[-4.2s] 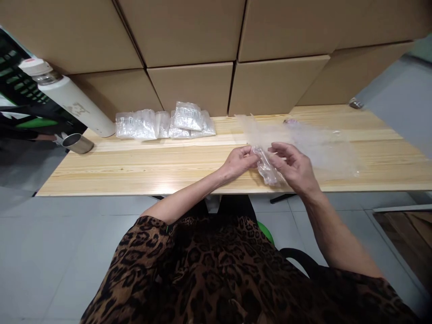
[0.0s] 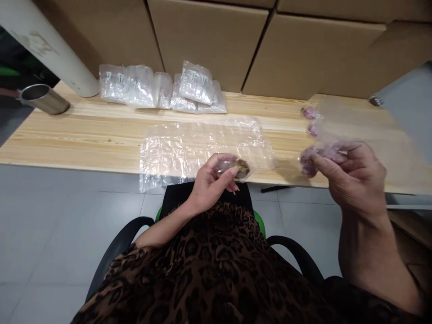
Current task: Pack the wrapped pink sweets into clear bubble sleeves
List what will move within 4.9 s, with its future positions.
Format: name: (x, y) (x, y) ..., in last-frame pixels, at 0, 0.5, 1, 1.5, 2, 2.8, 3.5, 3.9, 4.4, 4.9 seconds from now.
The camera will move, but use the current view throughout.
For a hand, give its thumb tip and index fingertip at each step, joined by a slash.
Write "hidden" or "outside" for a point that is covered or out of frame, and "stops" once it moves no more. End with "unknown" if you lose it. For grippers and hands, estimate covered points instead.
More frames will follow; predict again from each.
crinkled clear plastic sleeve: (205, 151) (205, 151) (205, 151) (205, 151) (205, 151) (205, 151) (224, 153) (218, 153) (225, 153) (226, 155)
wrapped dark brownish sweet: (236, 167) (234, 178) (238, 181) hidden hidden hidden hidden hidden hidden hidden
wrapped pink sweet: (315, 159) (242, 176) (235, 176) (227, 166) (219, 167) (246, 147) (278, 149) (231, 128) (211, 134) (211, 137)
left hand: (241, 169)/(235, 161) (235, 172)/(240, 168) (243, 187)/(239, 165) (221, 168)/(225, 159) (210, 168)/(219, 160) (190, 178)/(190, 151) (229, 185)/(224, 175) (176, 151)/(169, 146) (179, 145)/(175, 149) (182, 131)/(170, 129)
right hand: (311, 160)/(320, 156) (244, 177)/(250, 172) (239, 184)/(239, 173) (228, 174)/(234, 164) (226, 177)/(228, 158) (243, 147)/(247, 149) (272, 151)/(278, 152) (229, 124)/(236, 132) (210, 129)/(220, 136) (209, 132)/(220, 138)

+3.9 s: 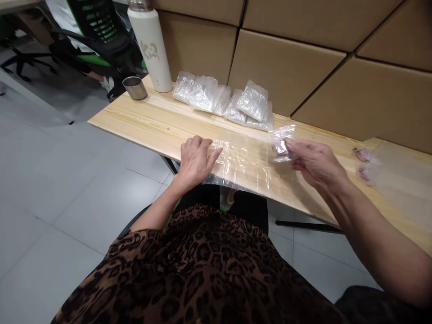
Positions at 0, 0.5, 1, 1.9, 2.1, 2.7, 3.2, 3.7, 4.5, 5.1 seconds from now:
crinkled clear plastic sleeve: (257, 164) (264, 166) (270, 167) (282, 176) (285, 177) (297, 192) (298, 184) (318, 176) (304, 147) (320, 149)
wrapped pink sweet: (282, 144) (258, 145) (256, 147) (255, 148) (258, 147) (280, 160) (284, 157) (279, 145) (278, 137) hidden
left hand: (221, 151)/(214, 145) (224, 146)/(219, 149) (238, 135)/(225, 131) (252, 148)/(247, 130) (255, 145)/(244, 131) (276, 161)/(281, 149) (295, 154)/(292, 157) (301, 146)/(284, 146) (281, 121)/(278, 125) (301, 135)/(284, 150)
right hand: (280, 140)/(284, 149) (256, 141)/(265, 148) (253, 142)/(264, 151) (263, 148)/(255, 150) (267, 150)/(260, 155) (281, 163)/(292, 166) (283, 168)/(288, 158) (328, 171)/(326, 165) (277, 188)/(266, 178) (305, 148)/(285, 141)

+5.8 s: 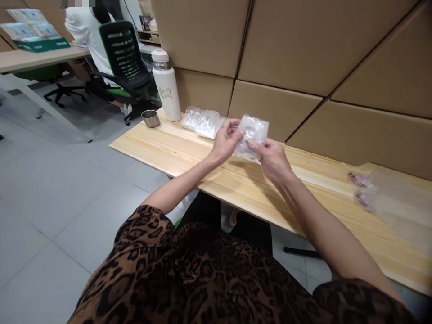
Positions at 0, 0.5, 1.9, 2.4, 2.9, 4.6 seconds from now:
crinkled clear plastic sleeve: (251, 137) (231, 128) (227, 121) stops
smooth clear plastic sleeve: (402, 205) (402, 205) outside (400, 226) (296, 207) (262, 201)
wrapped pink sweet: (365, 199) (365, 199) (371, 195) (341, 209) (235, 195) (266, 188)
left hand: (250, 128)/(240, 124) (226, 119)/(230, 115) (257, 124)/(255, 113) (309, 188)/(302, 185) (245, 187)/(241, 170) (271, 182)/(269, 177)
right hand: (246, 140)/(249, 140) (231, 124)/(234, 118) (361, 200)/(363, 203) (336, 210)/(327, 202) (358, 189)/(366, 186) (350, 179)/(346, 175)

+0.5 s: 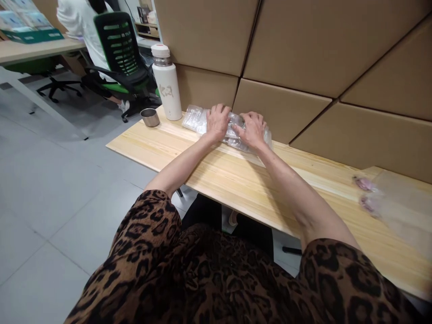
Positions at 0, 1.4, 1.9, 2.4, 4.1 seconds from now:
crinkled clear plastic sleeve: (234, 129) (230, 121) stops
smooth clear plastic sleeve: (402, 207) outside (408, 234) (300, 211) (268, 207)
wrapped pink sweet: (369, 204) (376, 199) (350, 216) (238, 198) (270, 192)
left hand: (229, 118)/(233, 114) (263, 126)/(261, 114) (319, 195)/(308, 189) (249, 191)/(244, 172) (277, 186)/(274, 180)
right hand: (234, 125)/(237, 117) (366, 204)/(367, 206) (344, 217)/(334, 208) (364, 193)/(371, 190) (355, 182)/(349, 177)

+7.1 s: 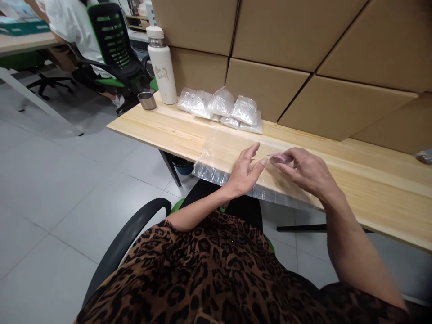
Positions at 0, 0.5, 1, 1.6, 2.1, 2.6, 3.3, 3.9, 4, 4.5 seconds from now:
smooth clear plastic sleeve: (255, 168) (255, 168) (255, 168) (255, 167) (265, 169) (268, 169) (269, 168) (272, 165) (272, 170) (264, 166)
wrapped pink sweet: (281, 160) (275, 163) (277, 162) (246, 142) (247, 147) (251, 145) (250, 148) (257, 144) (257, 150) (245, 165)
wrapped pink sweet: (283, 157) (277, 161) (278, 160) (246, 140) (248, 146) (252, 144) (251, 146) (258, 142) (258, 148) (246, 164)
left hand: (270, 160)/(264, 144) (269, 169)/(275, 161) (259, 165)/(262, 155) (213, 146)/(211, 148) (233, 128)/(233, 140) (247, 138)/(242, 132) (251, 139)/(252, 139) (253, 139)/(253, 138) (258, 142)/(257, 143) (248, 156)/(249, 150)
right hand: (273, 163)/(280, 163) (268, 167)/(275, 166) (273, 162)/(276, 163) (241, 134)/(247, 138) (237, 135)/(247, 142) (247, 133)/(249, 142) (257, 142)/(256, 132) (256, 152)/(250, 141) (260, 155)/(251, 148) (257, 173)/(255, 159)

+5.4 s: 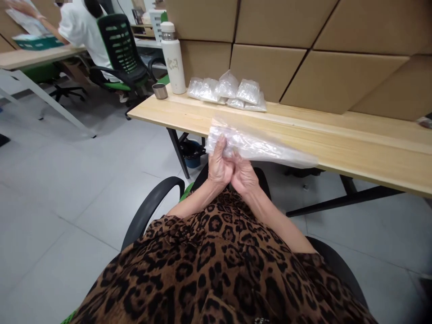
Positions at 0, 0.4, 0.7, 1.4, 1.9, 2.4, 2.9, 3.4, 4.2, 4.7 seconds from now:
smooth clear plastic sleeve: (253, 146) (251, 150) (232, 141) (242, 160) (249, 180) (247, 178) (233, 147) (267, 197) (250, 163) (250, 162)
left hand: (222, 136)/(225, 129) (223, 134)/(223, 129) (211, 129)/(208, 122) (249, 167)/(247, 157) (248, 176)/(254, 169) (254, 166)/(249, 158) (230, 135)/(227, 130) (268, 220)/(284, 212) (255, 160)/(251, 156) (254, 157)/(249, 156)
right hand: (230, 151)/(225, 144) (273, 151)/(262, 145) (325, 166)/(312, 161) (247, 176)/(244, 156) (250, 179)/(246, 167) (251, 171)/(256, 168) (260, 175)/(261, 177) (266, 164)/(252, 167) (271, 171)/(261, 158) (251, 183)/(251, 180)

